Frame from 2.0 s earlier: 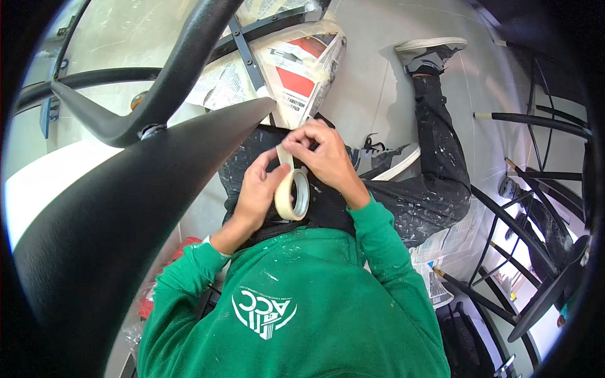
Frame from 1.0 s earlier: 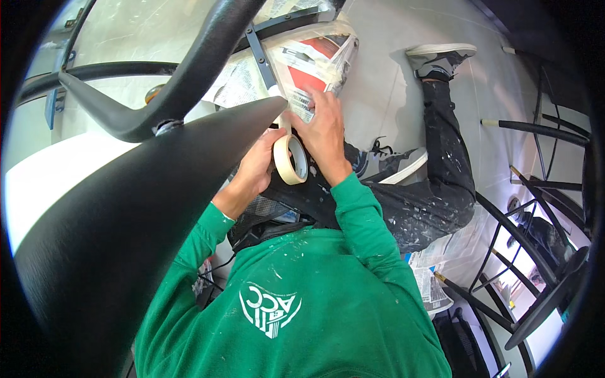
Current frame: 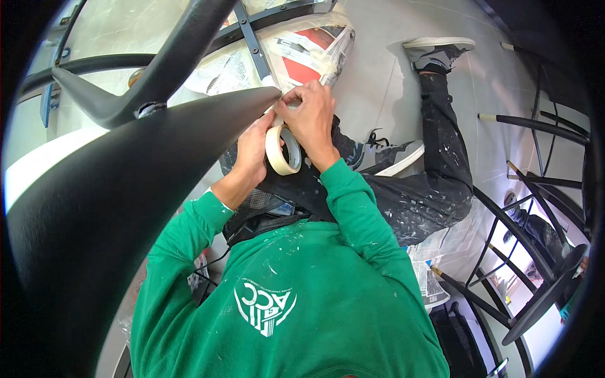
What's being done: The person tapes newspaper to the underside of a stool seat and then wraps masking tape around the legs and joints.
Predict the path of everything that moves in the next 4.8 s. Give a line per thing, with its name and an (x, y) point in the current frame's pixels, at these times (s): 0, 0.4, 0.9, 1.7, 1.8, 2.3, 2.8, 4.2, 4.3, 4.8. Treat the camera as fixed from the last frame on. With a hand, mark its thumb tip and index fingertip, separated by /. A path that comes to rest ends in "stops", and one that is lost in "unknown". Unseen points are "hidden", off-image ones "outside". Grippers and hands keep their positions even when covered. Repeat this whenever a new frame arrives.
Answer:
masking tape roll: (283, 149) (287, 150) (301, 155) (301, 154) (300, 149) (295, 139) (292, 140) (294, 135) stops
left hand: (269, 111)/(279, 121) (273, 115)/(280, 123) (277, 129)/(283, 141) (265, 116)/(266, 110) (265, 116)/(268, 106) (260, 113)/(272, 101) (259, 115)/(270, 103) (272, 108)/(261, 111) stops
right hand: (280, 105)/(288, 104) (282, 122)/(297, 109) (298, 167)/(306, 134) (295, 162)/(304, 128) (291, 156)/(301, 124) (284, 143)/(296, 115) (282, 145)/(292, 119) (286, 107)/(291, 98) stops

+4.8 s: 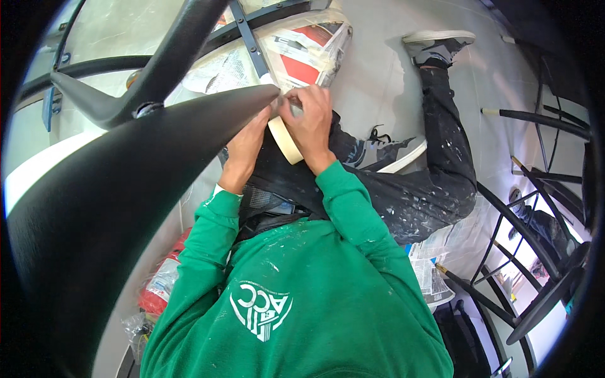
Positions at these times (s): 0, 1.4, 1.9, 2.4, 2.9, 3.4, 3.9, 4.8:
black stool with newspaper-covered seat: (242, 28) (247, 31) (271, 29) (266, 19) (260, 15) (259, 13) (246, 20) (254, 18)
flat metal scraper blade: hidden hidden (393, 248) (387, 249) (388, 250) (444, 191) (320, 103) (321, 96)
left hand: (272, 107)/(263, 106) (279, 106)/(247, 59) (262, 69)/(253, 87) (265, 55)/(260, 76) (293, 69)/(275, 87) (277, 54)/(268, 74) (303, 45)/(285, 67) (296, 38)/(282, 55)
right hand: (286, 105)/(286, 96) (329, 114)/(366, 89) (402, 260)/(405, 260) (383, 248)/(399, 255) (390, 254)/(401, 254) (448, 210)/(456, 187) (327, 82)/(324, 88) (329, 74)/(329, 80)

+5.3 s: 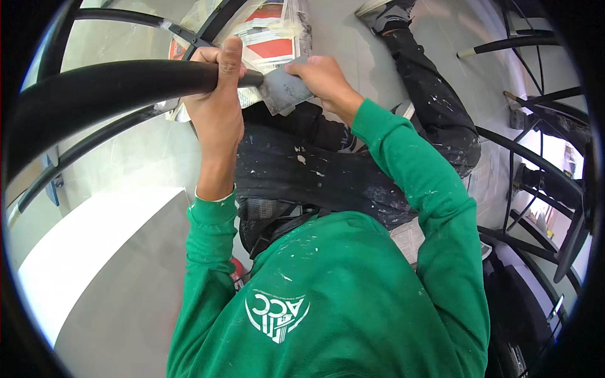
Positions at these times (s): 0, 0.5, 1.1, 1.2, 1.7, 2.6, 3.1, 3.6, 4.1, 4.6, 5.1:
black stool with newspaper-covered seat: (200, 43) (195, 34) (207, 24) (201, 29) (199, 31) (186, 14) (184, 14) (186, 15) (191, 11) (202, 15) (206, 18)
masking tape roll: (278, 132) (278, 132) (295, 83) (295, 82) (293, 67) (297, 31) (286, 22) (303, 57) (313, 81) stops
flat metal scraper blade: (286, 88) (359, 97) (359, 89) stops
left hand: (231, 47)/(229, 67) (248, 32)/(240, 56) (269, 11)/(265, 27) (278, 20)/(266, 29) (272, 66)/(270, 27) (264, 36)/(249, 6) (270, 20)/(243, 1) (275, 22)/outside (268, 10)/(245, 3) (276, 8)/(263, 11) (288, 19)/(274, 18)
right hand: (284, 70)/(289, 75) (368, 79)/(372, 80) (282, 79)/(283, 71) (283, 77)/(283, 67) (285, 62)/(283, 53) (278, 30)/(283, 26) (273, 23)/(277, 24) (281, 37)/(288, 40) (295, 88)/(293, 77) (288, 61)/(291, 44) (290, 50)/(284, 51)

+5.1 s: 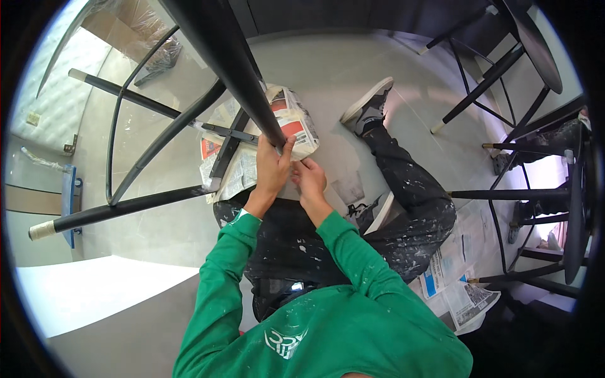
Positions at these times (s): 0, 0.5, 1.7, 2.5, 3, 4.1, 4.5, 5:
black stool with newspaper-covered seat: (234, 134) (234, 135) (235, 136) (243, 129) (247, 125) (269, 121) stops
masking tape roll: (314, 183) (314, 183) (314, 183) (314, 183) (314, 183) (314, 183) (313, 180) (327, 182)
flat metal scraper blade: (348, 187) (352, 191) (308, 160) (364, 190) stops
left hand: (291, 138)/(282, 138) (291, 136)/(285, 137) (301, 133)/(288, 127) (328, 109)/(307, 100) (192, 178)/(186, 178) (256, 180)/(248, 179) (298, 196)/(288, 186) (314, 175)/(311, 168)
right hand: (296, 159)/(291, 161) (334, 192)/(360, 169) (310, 147)/(313, 152) (313, 151)/(325, 126) (302, 113)/(310, 109) (319, 163)/(325, 149) (320, 194)/(320, 187) (331, 197)/(330, 188)

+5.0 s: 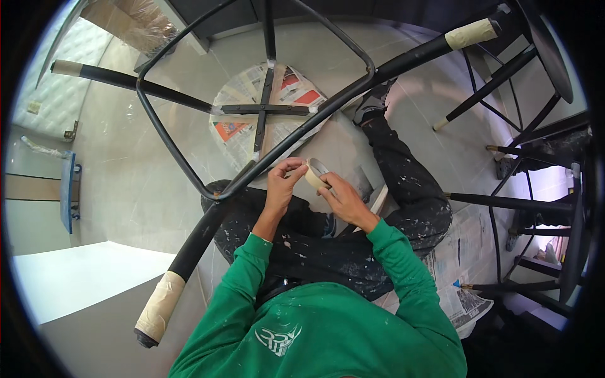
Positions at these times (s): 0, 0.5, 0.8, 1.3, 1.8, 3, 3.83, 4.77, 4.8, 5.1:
masking tape roll: (318, 175) (322, 185) (317, 180) (329, 178) (341, 177) (341, 177) (341, 177) (324, 165) (319, 167) (311, 183)
left hand: (304, 167)/(303, 160) (315, 176)/(309, 172) (319, 178)/(307, 172) (292, 153)/(288, 154) (293, 149)/(292, 147) (295, 136)/(292, 136) (296, 147)/(296, 138) (306, 172)/(298, 155) (307, 175)/(300, 159) (306, 182)/(302, 173)
right hand: (321, 191)/(321, 182) (321, 185)/(319, 176) (322, 180)/(321, 177) (320, 179)/(321, 166) (303, 157)/(302, 160) (299, 140)/(301, 149) (301, 145)/(297, 149) (322, 181)/(326, 175) (319, 181)/(323, 176) (311, 191)/(310, 179)

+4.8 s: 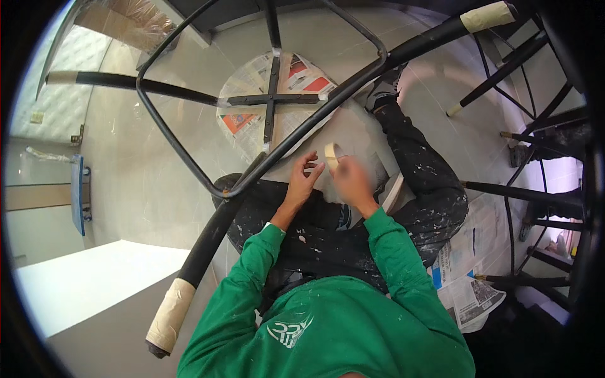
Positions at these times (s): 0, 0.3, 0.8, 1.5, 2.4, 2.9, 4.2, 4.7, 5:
masking tape roll: (334, 157) (326, 173) (329, 182) (349, 170) stops
left hand: (322, 165)/(314, 149) (321, 173)/(316, 164) (321, 169)/(316, 168) (299, 144)/(299, 142) (300, 147)/(297, 142) (299, 140)/(295, 134) (308, 148)/(311, 148) (290, 169)/(297, 167) (231, 176)/(218, 157)
right hand: (334, 171)/(338, 165) (327, 182)/(325, 170) (326, 175)/(326, 172) (315, 160)/(323, 153) (306, 139)/(307, 146) (306, 141)/(306, 147) (312, 126)/(314, 138) (327, 136)/(335, 133) (253, 203)/(250, 170)

